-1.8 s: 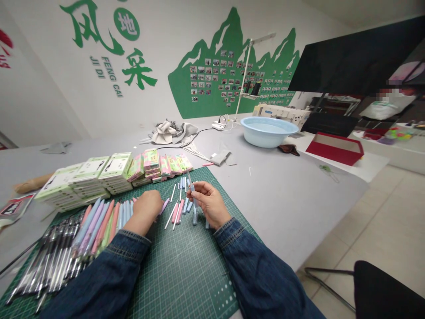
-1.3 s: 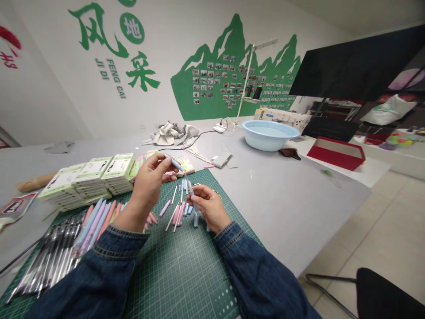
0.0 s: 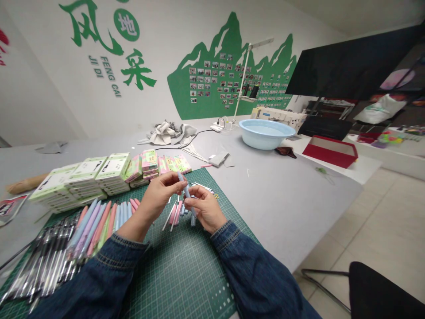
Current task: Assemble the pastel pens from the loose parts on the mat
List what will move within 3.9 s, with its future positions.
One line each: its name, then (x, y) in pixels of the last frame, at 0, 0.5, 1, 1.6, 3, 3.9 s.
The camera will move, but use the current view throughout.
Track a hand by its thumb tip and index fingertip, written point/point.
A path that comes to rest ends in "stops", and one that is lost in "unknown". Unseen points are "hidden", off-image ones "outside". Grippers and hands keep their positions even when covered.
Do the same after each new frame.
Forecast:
light blue pen lower barrel: (188, 194) (190, 204) (191, 208) (189, 211) (155, 200) hidden
light blue pen upper barrel: (181, 178) (184, 181) (181, 184) (180, 186) (143, 183) hidden
left hand: (187, 183)/(187, 183) (186, 183)/(187, 179) (183, 183)/(186, 180) (182, 185)/(185, 182) (144, 179)/(147, 179) (156, 204)/(157, 205)
right hand: (187, 199)/(190, 193) (188, 194)/(184, 195) (189, 191)/(182, 198) (185, 197)/(180, 203) (191, 191)/(183, 187) (209, 187)/(208, 185)

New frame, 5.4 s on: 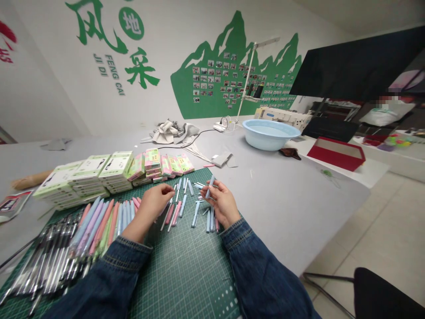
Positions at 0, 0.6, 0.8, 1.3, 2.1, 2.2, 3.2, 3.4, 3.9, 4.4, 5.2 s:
light blue pen lower barrel: (210, 187) (216, 186) (216, 187) (213, 188) (215, 191) (217, 190) (213, 189) (219, 188) stops
left hand: (175, 191)/(175, 192) (197, 200)/(198, 201) (195, 198)/(196, 199) (200, 196)/(197, 194) (192, 205)/(192, 205) (191, 206)/(191, 207) (185, 185)/(185, 186) (174, 184)/(174, 185) (173, 189)/(173, 190) (168, 192)/(167, 193) (170, 195)/(168, 196)
right hand: (209, 186)/(209, 183) (214, 184)/(218, 181) (214, 186)/(217, 184) (202, 191)/(203, 189) (215, 187)/(211, 186) (218, 185)/(215, 185) (203, 193)/(204, 193) (209, 188)/(211, 189) (213, 185)/(215, 187) stops

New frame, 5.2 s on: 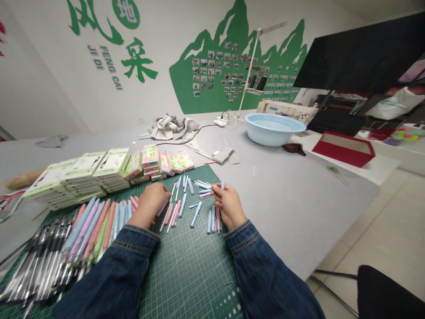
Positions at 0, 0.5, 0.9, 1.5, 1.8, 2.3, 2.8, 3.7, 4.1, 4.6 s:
light blue pen lower barrel: (222, 186) (222, 186) (220, 186) (216, 187) (216, 187) (215, 188) (214, 188) (196, 197) stops
left hand: (169, 194)/(167, 195) (185, 188)/(183, 190) (190, 188)/(188, 189) (192, 184)/(190, 181) (195, 185)/(191, 184) (202, 196)/(200, 189) (201, 195)/(200, 187) (189, 181)/(185, 176) (193, 185)/(193, 184) (190, 183)/(193, 177)
right hand: (213, 186)/(215, 188) (213, 186)/(215, 188) (210, 186)/(212, 188) (205, 187)/(207, 189) (205, 187)/(207, 190) (202, 189)/(203, 191) (204, 189)/(205, 191) (196, 193)/(189, 194) (194, 192)/(190, 194) (198, 191)/(193, 190)

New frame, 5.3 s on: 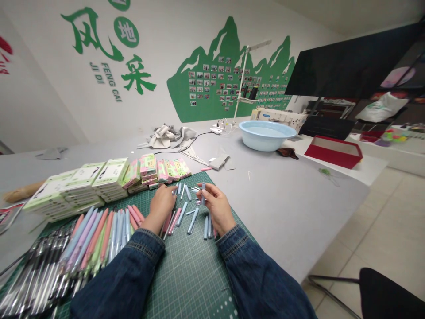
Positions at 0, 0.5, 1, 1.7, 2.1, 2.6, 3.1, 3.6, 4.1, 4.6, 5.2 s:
light blue pen lower barrel: (203, 193) (204, 194) (205, 194) (204, 194) (197, 196) (189, 202) (190, 212) (194, 205) (199, 201) (200, 200) (202, 198)
white ink refill: hidden hidden hidden (173, 184) (183, 180) (186, 193) (183, 196) (191, 188) (198, 183) (199, 182) (202, 180)
left hand: (174, 194)/(177, 187) (177, 195)/(177, 195) (173, 198)/(172, 199) (168, 195)/(168, 197) (170, 176)/(170, 175) (186, 187)/(186, 190) (185, 189)/(184, 194) (160, 191)/(159, 194) (156, 205)/(155, 206) (161, 209)/(157, 212) (161, 203)/(159, 205)
right hand: (203, 191)/(200, 185) (204, 190)/(202, 185) (204, 190)/(202, 185) (206, 189)/(203, 185) (197, 195)/(194, 189) (188, 202)/(182, 197) (187, 204)/(181, 203) (194, 195)/(188, 194) (199, 191)/(195, 190) (200, 190)/(196, 189) (204, 188)/(199, 187)

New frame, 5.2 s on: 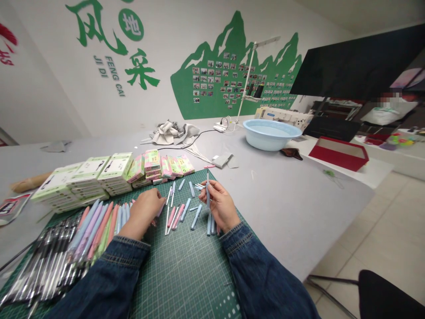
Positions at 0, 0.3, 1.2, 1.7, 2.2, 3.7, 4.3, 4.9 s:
light blue pen lower barrel: (208, 195) (211, 193) (205, 198) (205, 197) (202, 202) (193, 213) (191, 219) (183, 204)
white ink refill: (208, 176) (211, 175) (201, 181) (200, 180) hidden hidden hidden hidden
light blue pen upper barrel: (173, 189) (173, 189) (186, 161) (196, 167) (195, 183) (181, 190) (180, 193) (169, 192)
left hand: (165, 199)/(163, 200) (172, 194)/(171, 196) (188, 163)/(187, 160) (198, 171)/(198, 167) (196, 185)/(198, 181) (184, 190)/(186, 185) (179, 189)/(181, 185) (165, 187)/(167, 185)
right hand: (209, 185)/(204, 184) (212, 184)/(208, 183) (203, 188)/(198, 186) (202, 189)/(197, 187) (195, 199)/(200, 197) (188, 201)/(186, 204) (189, 201)/(181, 206) (187, 204)/(180, 198)

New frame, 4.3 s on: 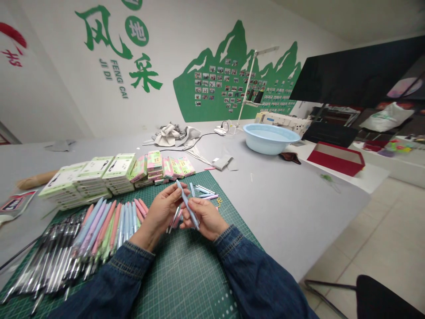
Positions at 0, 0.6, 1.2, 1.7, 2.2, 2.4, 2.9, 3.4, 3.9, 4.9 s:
light blue pen lower barrel: (193, 217) (185, 203) (189, 202) (181, 203) (178, 202) (180, 204) (178, 205) (176, 224) stops
light blue pen upper barrel: (182, 192) (172, 191) (174, 192) (165, 187) (165, 190) (167, 190) (170, 189) (170, 204) (171, 199) (169, 200)
left hand: (181, 189)/(183, 185) (168, 187)/(169, 185) (167, 187)/(169, 184) (165, 183)/(166, 180) (159, 180)/(165, 181) (160, 180)/(166, 182) (164, 178)/(172, 177) (175, 186)/(168, 193) (172, 201)/(173, 196) (172, 196)/(171, 199)
right hand: (190, 200)/(183, 205) (189, 202)/(182, 198) (190, 201)/(182, 196) (187, 204)/(182, 199) (182, 207)/(182, 205) (182, 206)/(183, 205) (181, 207)/(175, 209) (175, 212)/(167, 213) (172, 217)/(171, 215) (171, 219)/(171, 206)

